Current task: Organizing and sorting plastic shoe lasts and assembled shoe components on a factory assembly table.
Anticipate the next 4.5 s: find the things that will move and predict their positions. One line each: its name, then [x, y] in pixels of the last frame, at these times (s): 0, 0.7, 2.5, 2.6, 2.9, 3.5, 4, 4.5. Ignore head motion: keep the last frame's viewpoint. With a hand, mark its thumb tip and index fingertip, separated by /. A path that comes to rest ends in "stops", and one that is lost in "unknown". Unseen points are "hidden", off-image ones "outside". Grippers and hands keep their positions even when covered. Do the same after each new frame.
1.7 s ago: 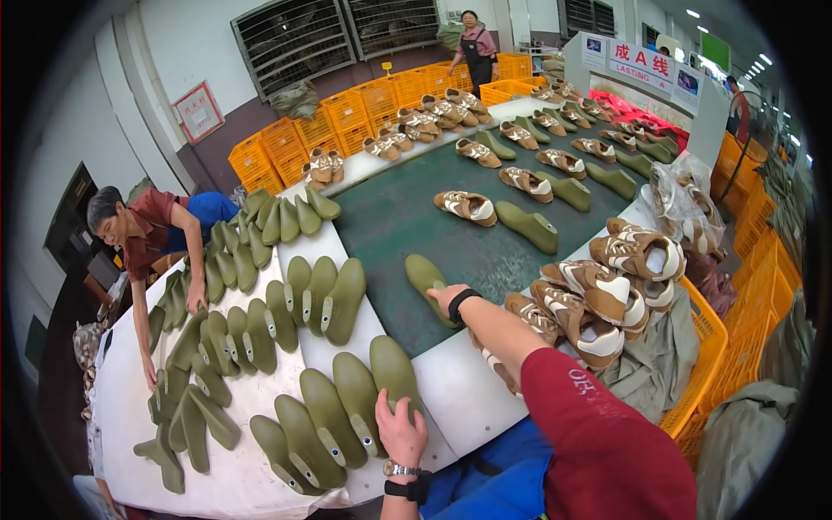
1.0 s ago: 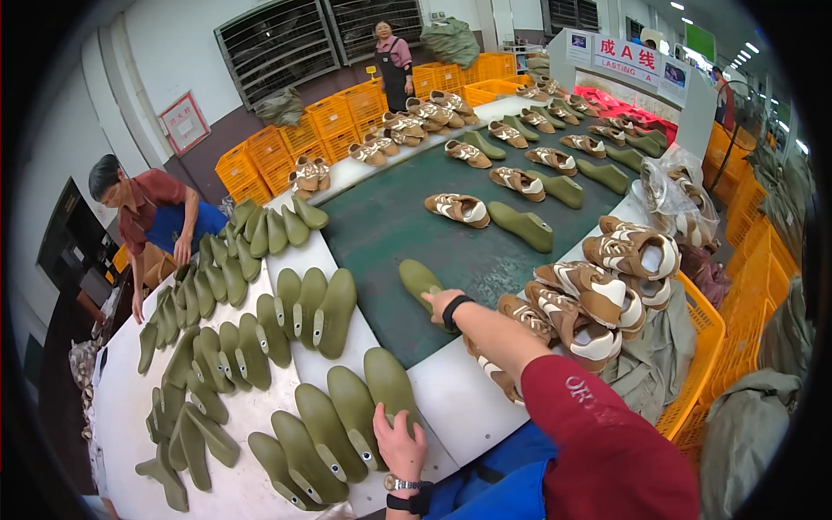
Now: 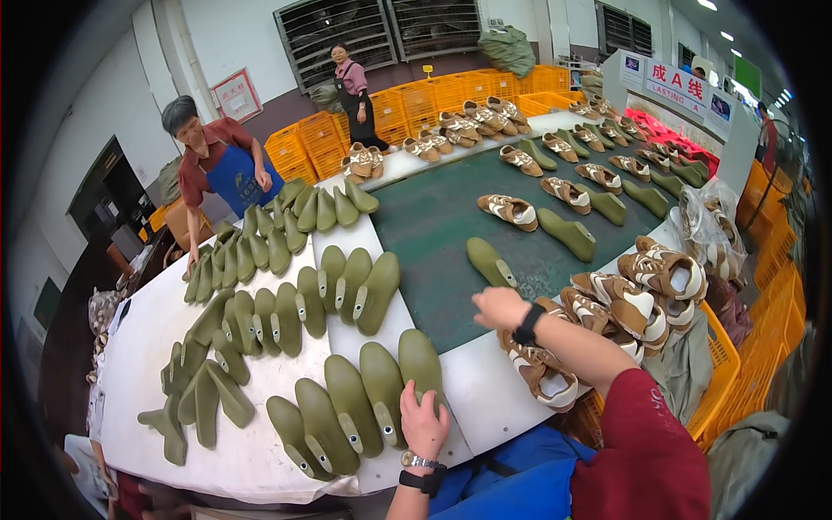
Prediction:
brown and white shoe upper: [538, 370] [531, 364] [449, 240] [450, 240] [464, 241] stops
left hand: [440, 407]/[433, 394] [442, 406]/[435, 395] [441, 418]/[435, 404] [442, 417]/[436, 403] [433, 405]/[427, 392] [449, 389]/[443, 374] stops
right hand: [480, 318]/[485, 309] [552, 405]/[560, 391] [456, 271]/[450, 261] [454, 275]/[448, 264] [401, 337]/[394, 327] [404, 378]/[389, 372] stops

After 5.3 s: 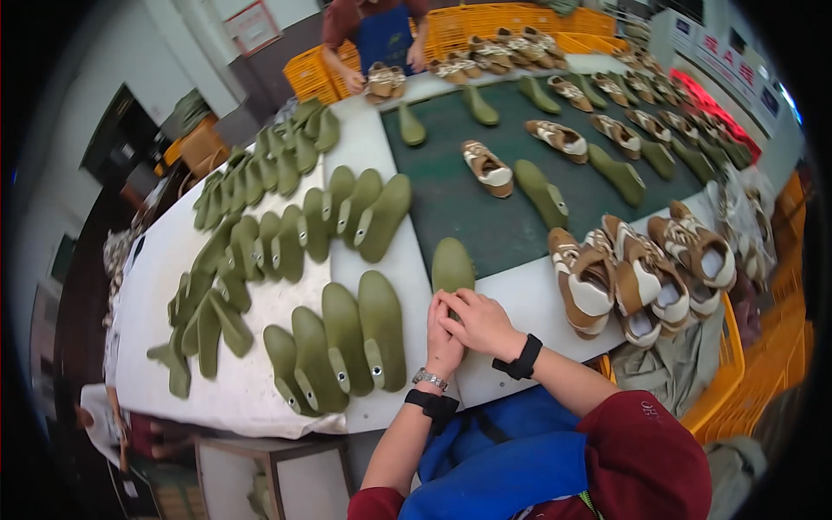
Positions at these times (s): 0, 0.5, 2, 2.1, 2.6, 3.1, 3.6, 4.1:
green plastic shoe last: [454, 276] [458, 250] [486, 215] stops
brown and white shoe upper: [633, 264] [633, 264] [550, 227] [520, 242] [417, 271] [434, 188] [435, 178] [440, 173]
left hand: [465, 315]/[452, 293] [438, 348]/[438, 333] [399, 369]/[384, 339] [403, 368]/[388, 338] [400, 345]/[388, 329] [401, 345]/[389, 329] [406, 354]/[392, 337] [329, 334]/[300, 297]
right hand: [445, 323]/[444, 296] [460, 296]/[451, 267] [624, 270]/[601, 270] [601, 269]/[566, 264] [434, 291]/[437, 291] [430, 208]/[437, 197] [439, 205]/[430, 189] [367, 218]/[380, 203]

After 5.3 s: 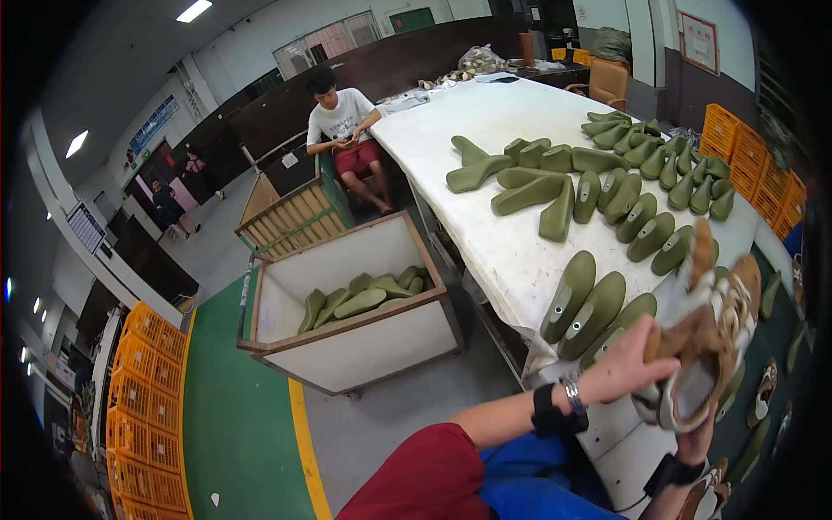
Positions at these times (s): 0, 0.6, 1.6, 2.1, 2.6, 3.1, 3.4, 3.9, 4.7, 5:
bunch of brown and white shoe uppers: [702, 335] [664, 469] [673, 476] [659, 478] [667, 475] stops
brown and white shoe upper: [707, 505] [707, 505] [707, 505] outside outside stops
left hand: [670, 366]/[653, 332] [639, 466]/[646, 437] [636, 459]/[647, 439] [623, 472]/[644, 440] [626, 448]/[646, 420] [609, 353]/[605, 330] [616, 336]/[607, 309] [628, 348]/[615, 328] [599, 336]/[596, 316] [599, 334]/[596, 314]
right hand: [710, 401]/[696, 380] [671, 503]/[671, 493] outside unknown

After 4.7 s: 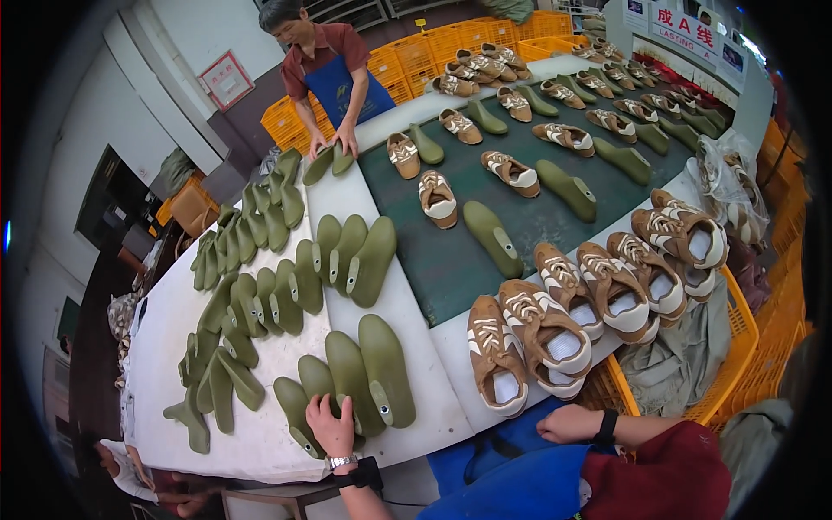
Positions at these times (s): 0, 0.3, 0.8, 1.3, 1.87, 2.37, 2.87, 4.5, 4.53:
right hand: [543, 437]/[544, 433] [551, 430]/[559, 424] [552, 427]/[574, 423] [550, 422]/[572, 421] [557, 419]/[571, 416] [554, 420]/[579, 418] [552, 421]/[575, 421] [631, 376]/[640, 374] [637, 371]/[647, 369]

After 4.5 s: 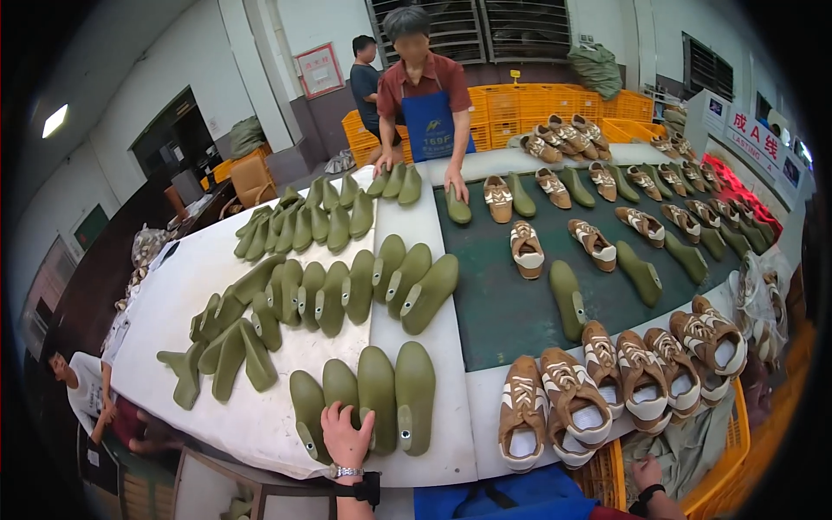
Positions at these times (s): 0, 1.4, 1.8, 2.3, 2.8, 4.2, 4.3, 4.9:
green plastic shoe last: [567, 299] [567, 299] [567, 299] [567, 299] [572, 292] [608, 279] stops
green plastic shoe last: [415, 396] [462, 366] [495, 318] [509, 308] [536, 301] stops
left hand: [370, 416]/[352, 410] [447, 394]/[446, 376] [487, 333]/[487, 314] [505, 334]/[496, 306] [574, 331]/[584, 312] [587, 433]/[601, 401] [580, 446]/[593, 417] [560, 449]/[561, 429]
right hand: [635, 463]/[643, 464] [605, 463]/[611, 464] [601, 468]/[609, 467] [596, 473]/[603, 469] [590, 474]/[597, 473] [595, 468]/[602, 466] [596, 468]/[603, 466] [601, 463]/[607, 465]

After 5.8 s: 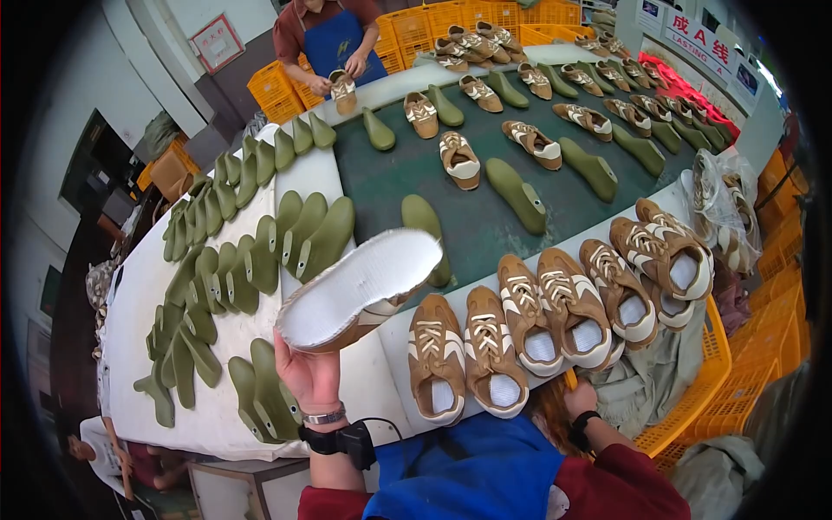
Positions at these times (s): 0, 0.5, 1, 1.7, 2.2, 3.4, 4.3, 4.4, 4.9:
brown and white shoe upper: [360, 291] [373, 211] [398, 202] stops
pair of green plastic shoe lasts: [316, 235] [316, 235] [321, 231] [321, 271] [342, 341] [358, 318] stops
left hand: [275, 336]/[288, 303] [388, 250]/[383, 238] [355, 235]/[340, 211] [334, 278]/[311, 285] [365, 359]/[335, 356] [262, 388]/[252, 377] [382, 376]/[365, 351] stops

